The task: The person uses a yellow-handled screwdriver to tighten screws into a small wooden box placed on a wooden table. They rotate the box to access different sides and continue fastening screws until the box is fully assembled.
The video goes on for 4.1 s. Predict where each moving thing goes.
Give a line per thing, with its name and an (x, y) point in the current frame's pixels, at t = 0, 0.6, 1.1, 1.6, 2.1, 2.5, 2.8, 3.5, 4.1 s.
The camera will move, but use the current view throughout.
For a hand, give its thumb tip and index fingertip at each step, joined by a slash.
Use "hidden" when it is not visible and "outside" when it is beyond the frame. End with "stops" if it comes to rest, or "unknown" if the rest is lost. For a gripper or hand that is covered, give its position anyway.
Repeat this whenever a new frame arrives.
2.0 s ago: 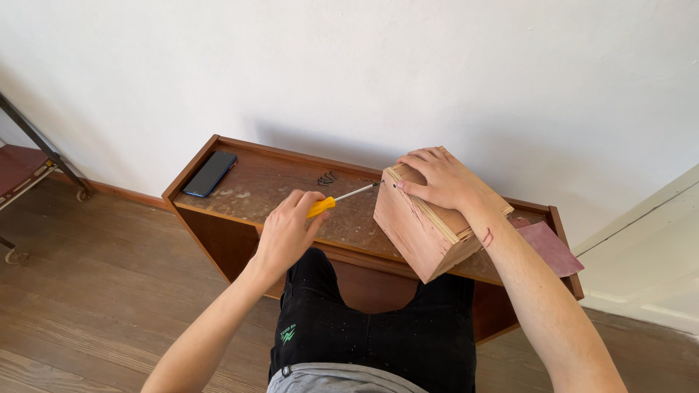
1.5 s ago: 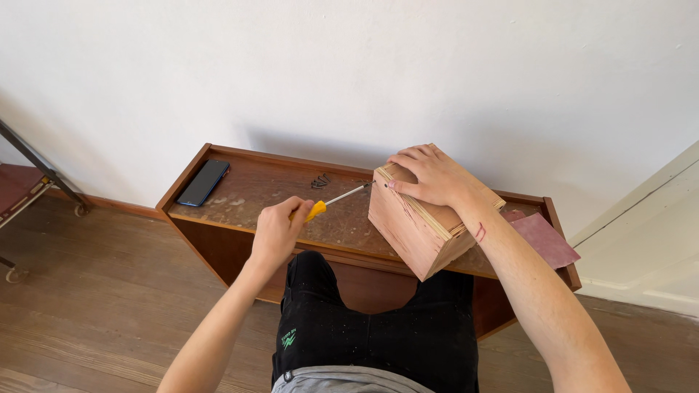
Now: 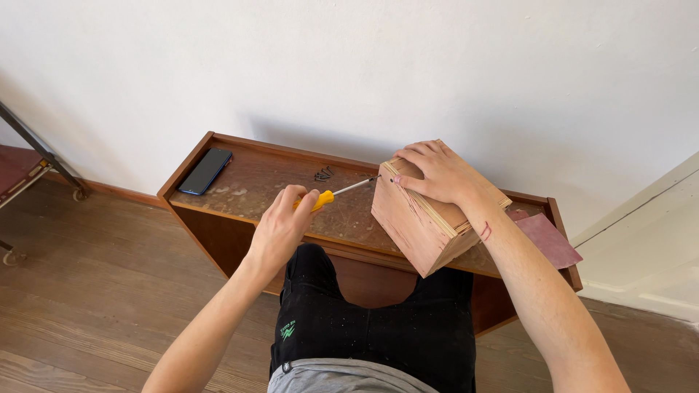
yellow-handled screwdriver: (330, 195) (324, 195) (325, 197) (329, 196) (325, 200) (326, 199) (323, 202) (314, 213) (304, 212)
left hand: (316, 207)/(315, 195) (316, 208)/(303, 193) (312, 194)/(309, 205) (313, 209)/(313, 202) (316, 200)/(315, 208) (311, 208)/(311, 197) (310, 196)/(311, 217) (312, 218)/(309, 211) (366, 193)/(360, 185)

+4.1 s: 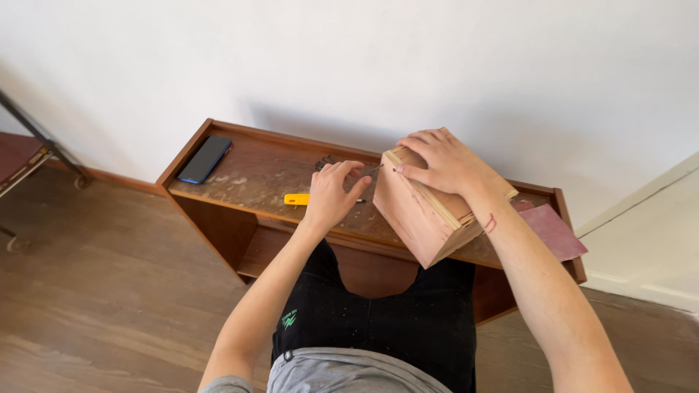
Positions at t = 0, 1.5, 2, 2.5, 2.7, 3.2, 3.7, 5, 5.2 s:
yellow-handled screwdriver: (306, 200) (319, 197) (343, 189) stops
left hand: (368, 181)/(362, 172) (311, 205)/(308, 195) (334, 201)/(334, 186) (334, 206)/(333, 191) (333, 205)/(331, 190) (333, 205)/(333, 191) (336, 204)/(336, 193) (336, 204)/(329, 197) (338, 200)/(331, 186)
right hand: (400, 172)/(401, 144) (405, 160)/(401, 146) stops

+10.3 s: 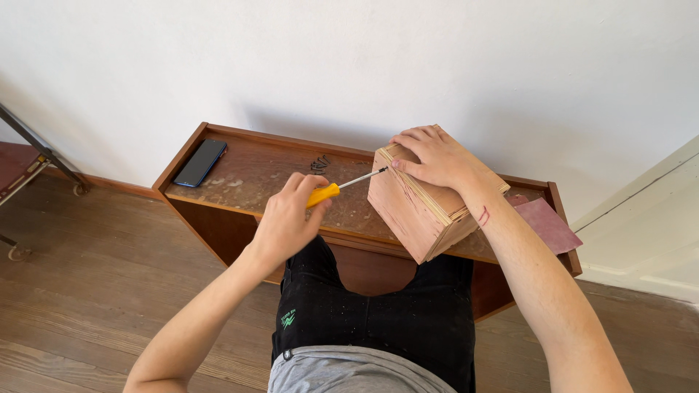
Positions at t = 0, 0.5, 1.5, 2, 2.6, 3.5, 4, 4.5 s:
left hand: (327, 204)/(327, 186) (323, 191)/(320, 192) (318, 186)/(324, 198) (318, 198)/(317, 183) (318, 190)/(321, 212) (320, 188)/(324, 204) (322, 208)/(320, 194) (314, 192)/(325, 197)

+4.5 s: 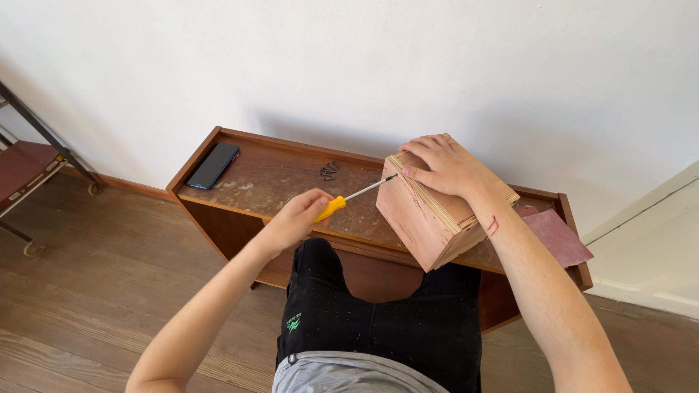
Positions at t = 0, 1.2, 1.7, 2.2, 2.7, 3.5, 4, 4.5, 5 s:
left hand: (325, 199)/(335, 204) (331, 208)/(331, 197) (329, 194)/(338, 204) (330, 209)/(331, 197) (336, 209)/(331, 207) (333, 208)/(329, 205) (327, 213)/(324, 199) (322, 199)/(329, 201) (326, 213)/(317, 200)

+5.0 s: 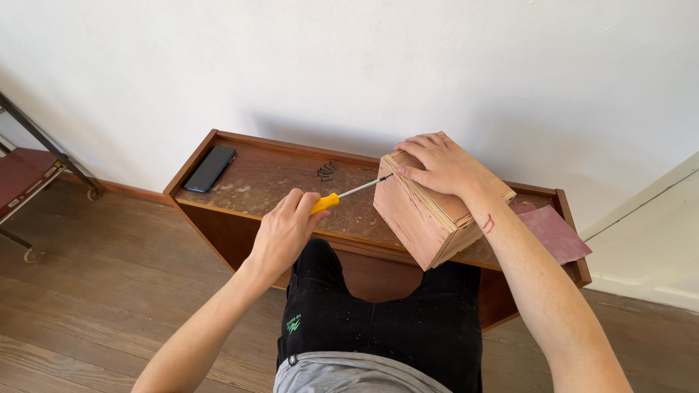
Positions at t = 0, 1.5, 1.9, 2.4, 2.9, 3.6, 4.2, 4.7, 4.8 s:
yellow-handled screwdriver: (333, 199) (335, 206) (334, 203) (323, 210) (323, 207) (317, 212) stops
left hand: (324, 213)/(315, 200) (329, 215)/(330, 208) (326, 214)/(320, 207) (311, 212)/(316, 218) (321, 215)/(317, 207) (388, 184)/(383, 188) (386, 177)/(387, 201) (377, 183)/(371, 193) (368, 181)/(362, 190)

